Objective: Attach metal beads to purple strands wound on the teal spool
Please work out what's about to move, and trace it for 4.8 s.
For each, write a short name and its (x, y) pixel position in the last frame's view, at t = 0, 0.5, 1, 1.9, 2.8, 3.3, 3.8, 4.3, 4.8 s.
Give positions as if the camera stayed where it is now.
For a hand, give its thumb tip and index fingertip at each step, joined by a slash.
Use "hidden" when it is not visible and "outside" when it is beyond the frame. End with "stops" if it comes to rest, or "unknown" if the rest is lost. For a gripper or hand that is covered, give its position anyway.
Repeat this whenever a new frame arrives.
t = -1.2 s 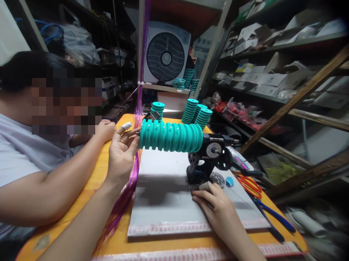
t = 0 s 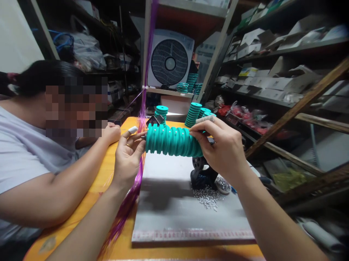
right hand: (195, 131)/(191, 133) (195, 136)/(190, 137) (219, 213)/(223, 213) (211, 142)/(203, 141) (206, 142)/(186, 131) (233, 160)/(225, 139) (219, 206)/(214, 203) (229, 188)/(228, 185) (206, 138)/(205, 137)

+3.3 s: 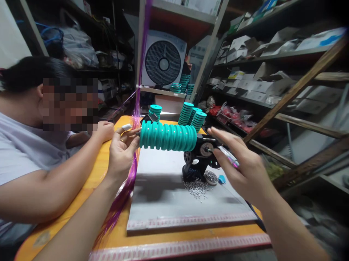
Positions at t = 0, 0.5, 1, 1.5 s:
right hand: (216, 152)/(209, 133) (206, 195)/(203, 194) (214, 177)/(213, 175) (194, 133)/(193, 132)

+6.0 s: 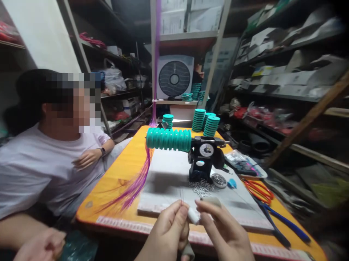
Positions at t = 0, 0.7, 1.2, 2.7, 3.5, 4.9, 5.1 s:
small bunch of thin purple strands: hidden (190, 172) (186, 173) (185, 154) (184, 155) (172, 180) (172, 181)
left hand: (189, 204)/(190, 223) (196, 183)/(194, 192) (192, 179)/(188, 190) (186, 147)/(183, 154) (185, 149)/(184, 153) (176, 183)/(185, 196) (174, 182)/(181, 198)

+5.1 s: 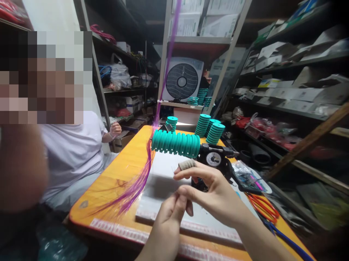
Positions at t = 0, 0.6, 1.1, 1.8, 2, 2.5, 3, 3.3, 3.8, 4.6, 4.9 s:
small bunch of thin purple strands: (179, 191) (177, 185) (182, 190) (181, 187) (183, 187) (183, 162) (186, 164) (186, 163) (169, 173) (176, 188) (177, 189)
left hand: (182, 192)/(186, 211) (183, 188)/(189, 185) (187, 191)/(186, 198) (183, 186)/(182, 199) (186, 188)/(184, 199) (185, 156)/(185, 163) (188, 154)/(185, 160) (187, 154)/(185, 160) (171, 171)/(178, 170) (177, 188)/(175, 200) (179, 188)/(176, 203)
right hand: (179, 185)/(174, 183) (190, 183)/(181, 186) (198, 191)/(188, 190) (194, 193)/(180, 187) (194, 192)/(185, 190) (200, 152)/(188, 136) (189, 151)/(185, 133) (188, 149)/(183, 133) (183, 166)/(177, 157) (187, 187)/(180, 191) (188, 191)/(182, 194)

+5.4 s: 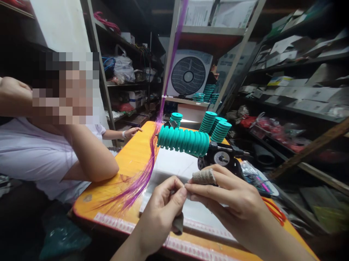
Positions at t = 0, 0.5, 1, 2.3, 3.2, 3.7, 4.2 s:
small bunch of thin purple strands: (185, 188) (185, 162) (187, 157) (185, 181) (180, 185) (181, 183) (182, 155)
left hand: (187, 186)/(182, 200) (188, 159)/(187, 167) (189, 152)/(187, 159) (185, 181)/(193, 192) (182, 185)/(182, 198) (182, 183)/(180, 196) (184, 152)/(185, 157)
right hand: (198, 194)/(185, 190) (203, 158)/(195, 136) (198, 154)/(194, 131) (186, 174)/(181, 175) (190, 185)/(181, 183) (194, 185)/(181, 185) (193, 153)/(188, 128)

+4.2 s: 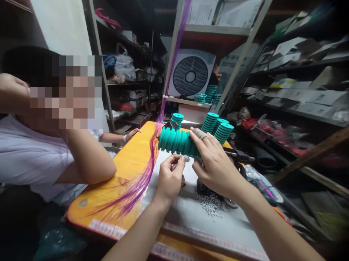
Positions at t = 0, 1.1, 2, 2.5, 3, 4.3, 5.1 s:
small bunch of thin purple strands: (184, 159) (184, 163) (179, 202) (177, 198) (181, 195) (175, 162) (177, 157)
left hand: (186, 156)/(187, 161) (186, 156)/(186, 161) (185, 200)/(192, 199) (181, 195)/(181, 202) (184, 194)/(181, 205) (179, 159)/(176, 165) (180, 155)/(177, 158)
right hand: (196, 157)/(191, 131) (187, 150)/(187, 130) (181, 195)/(176, 197) (190, 196)/(183, 197) (193, 196)/(186, 197) (194, 156)/(186, 134) (180, 150)/(180, 129)

